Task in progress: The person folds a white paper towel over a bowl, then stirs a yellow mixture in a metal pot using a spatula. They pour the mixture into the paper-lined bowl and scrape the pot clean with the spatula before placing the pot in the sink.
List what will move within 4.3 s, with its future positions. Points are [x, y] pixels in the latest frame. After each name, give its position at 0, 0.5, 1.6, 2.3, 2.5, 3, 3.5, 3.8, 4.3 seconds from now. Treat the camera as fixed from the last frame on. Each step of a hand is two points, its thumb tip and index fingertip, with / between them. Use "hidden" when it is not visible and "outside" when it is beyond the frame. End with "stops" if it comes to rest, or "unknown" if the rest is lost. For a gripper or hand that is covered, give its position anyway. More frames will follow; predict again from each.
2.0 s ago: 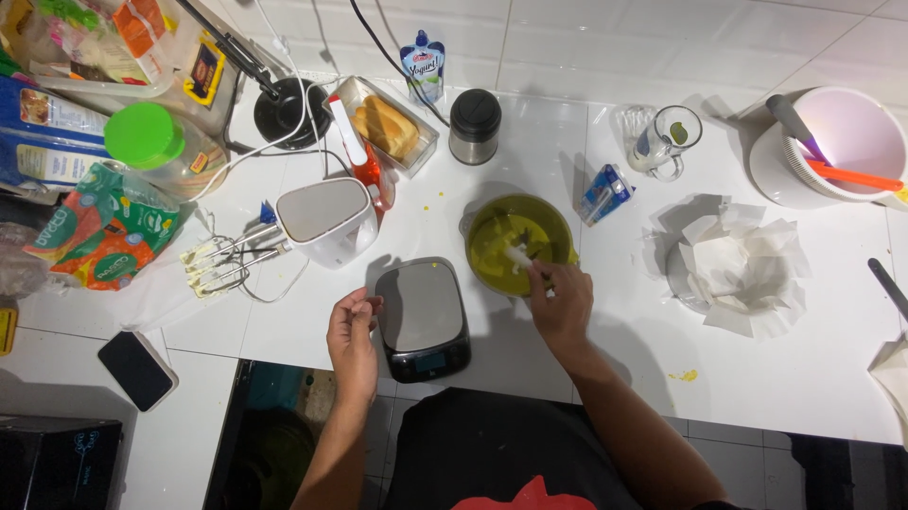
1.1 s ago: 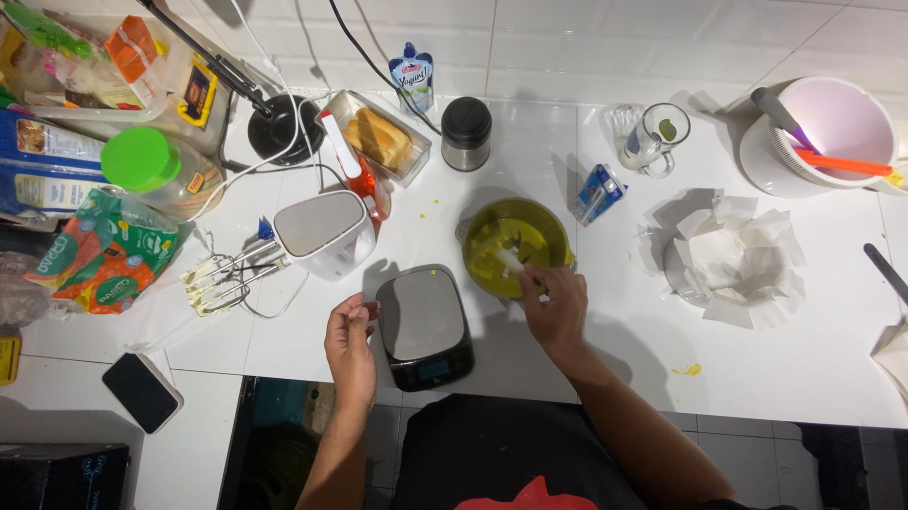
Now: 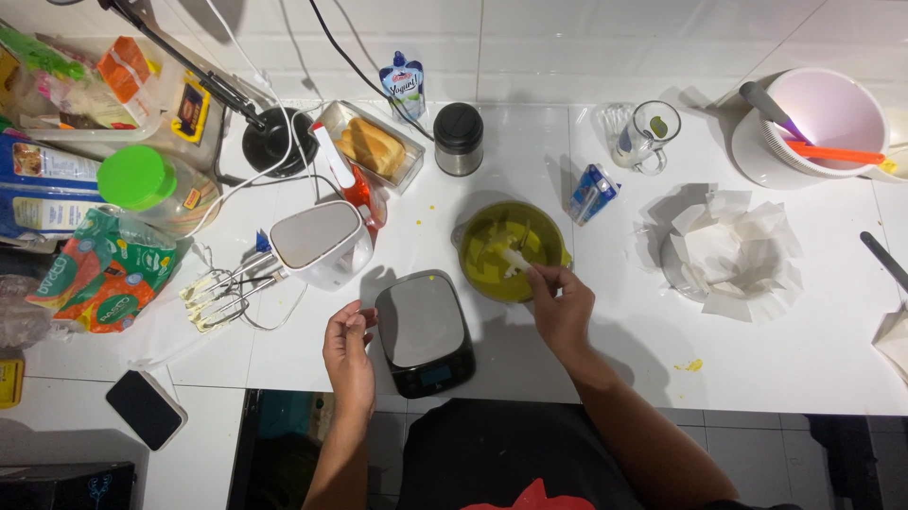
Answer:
left hand: [358, 318]/[360, 305] [355, 323]/[358, 308] [355, 335]/[359, 321] [356, 337]/[359, 322] [356, 338]/[359, 323] [352, 337]/[355, 322] stops

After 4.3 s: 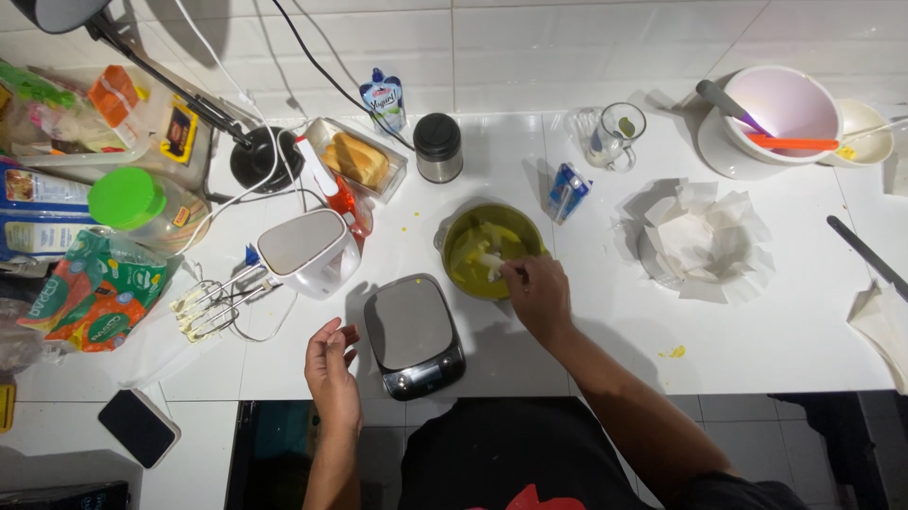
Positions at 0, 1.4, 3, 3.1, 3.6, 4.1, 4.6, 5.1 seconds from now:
steel pot with handles: [492, 251] [492, 251] [492, 251] [492, 251] [492, 251] [527, 267] [725, 269] [820, 216]
chopper blade with white shaft: [490, 261] [501, 257] [747, 120] [771, 110] stops
left hand: [336, 338]/[340, 324] [362, 329]/[364, 316] [426, 402]/[411, 375] [424, 377]/[414, 366] [404, 252]/[419, 250] [464, 250]/[475, 248] [672, 220]/[679, 219] [786, 153]/[771, 148]
right hand: [506, 268]/[511, 271] [525, 270]/[527, 271] [798, 86]/[804, 68] [807, 68]/[842, 24] [541, 233]/[542, 245] [577, 272]/[572, 273] [806, 298]/[763, 289] [904, 245]/[903, 195]

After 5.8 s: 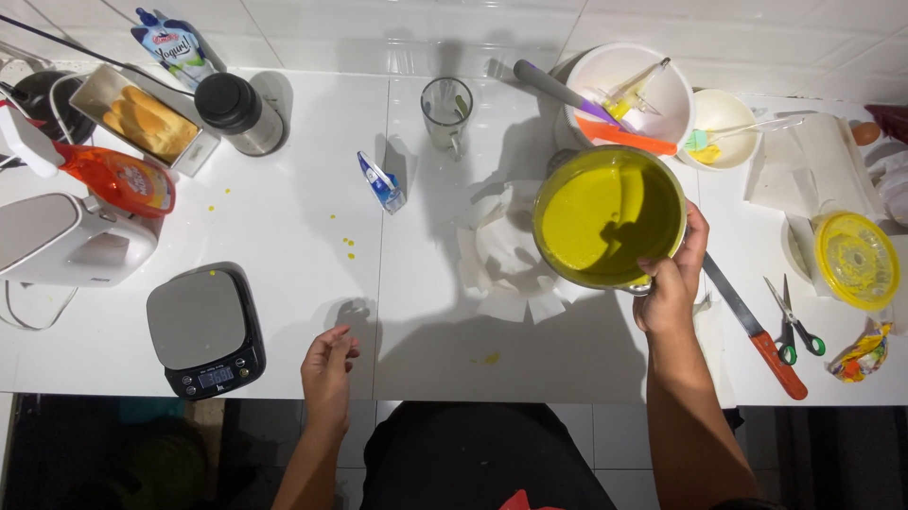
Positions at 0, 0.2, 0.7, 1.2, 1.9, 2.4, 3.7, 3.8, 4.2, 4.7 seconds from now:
steel pot with handles: [610, 217] [601, 217] [599, 215] [597, 214] [591, 214] [578, 213] [600, 213] stops
left hand: [343, 338]/[348, 327] [318, 352]/[322, 343] [312, 347]/[315, 337] [314, 340]/[317, 329] [320, 337]/[324, 326] [330, 334]/[334, 321] [323, 338]/[328, 323] [323, 338]/[326, 324] [321, 341]/[325, 326] [319, 345]/[321, 330]
right hand: [646, 266]/[678, 204] [636, 266]/[671, 203] [633, 263]/[671, 199] [632, 261]/[668, 196] [626, 260]/[661, 194] [615, 259]/[652, 190] [630, 261]/[673, 193] stops

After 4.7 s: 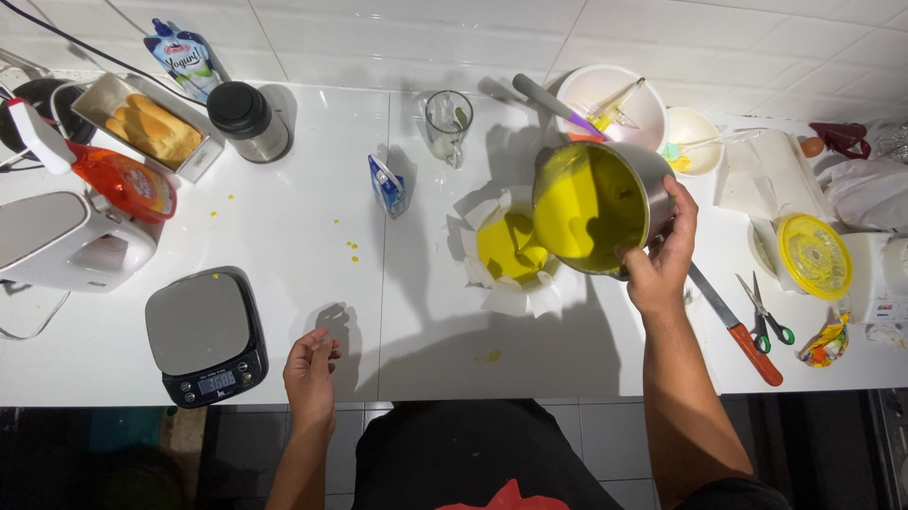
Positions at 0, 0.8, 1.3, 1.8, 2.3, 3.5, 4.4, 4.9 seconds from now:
steel pot with handles: [600, 207] [600, 201] [597, 198] [595, 194] [600, 190] [558, 211] [619, 203] [597, 218]
left hand: [326, 344]/[326, 330] [318, 349]/[320, 334] [316, 347]/[318, 333] [314, 346]/[316, 331] [310, 346]/[311, 332] [313, 344]/[316, 331] [323, 330]/[325, 316] [439, 303]/[444, 281]
right hand: [627, 252]/[668, 182] [618, 258]/[655, 179] [598, 253]/[642, 186] [599, 260]/[635, 191] [604, 265]/[640, 195] [565, 272]/[588, 210] [646, 249]/[660, 217] [614, 270]/[635, 232]

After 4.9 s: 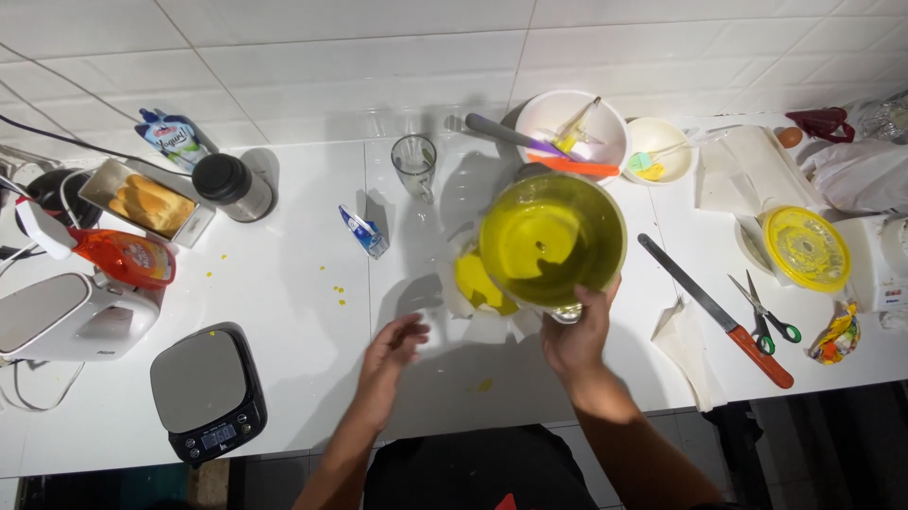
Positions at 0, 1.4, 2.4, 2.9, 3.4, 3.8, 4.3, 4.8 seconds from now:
steel pot with handles: [553, 241] [372, 367] outside outside outside outside [607, 418] [602, 387]
left hand: [413, 339]/[420, 316] [314, 444]/[349, 391] outside outside outside [393, 494]/[419, 490] [537, 411]/[548, 406] [559, 399]/[552, 364]
right hand: [574, 290]/[594, 250] [698, 304]/[732, 275] outside outside outside outside/[539, 495] [695, 443]/[662, 393] [811, 390]/[751, 356]

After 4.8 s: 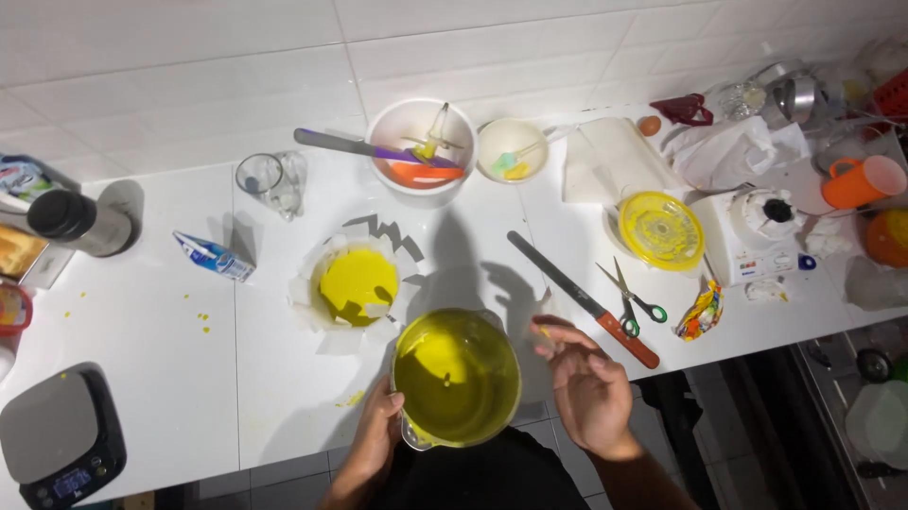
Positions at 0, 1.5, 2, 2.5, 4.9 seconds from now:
steel pot with handles: [455, 377] hidden hidden [562, 328] [275, 404]
right hand: [589, 356]/[544, 330] outside outside outside [453, 163]/[454, 158]

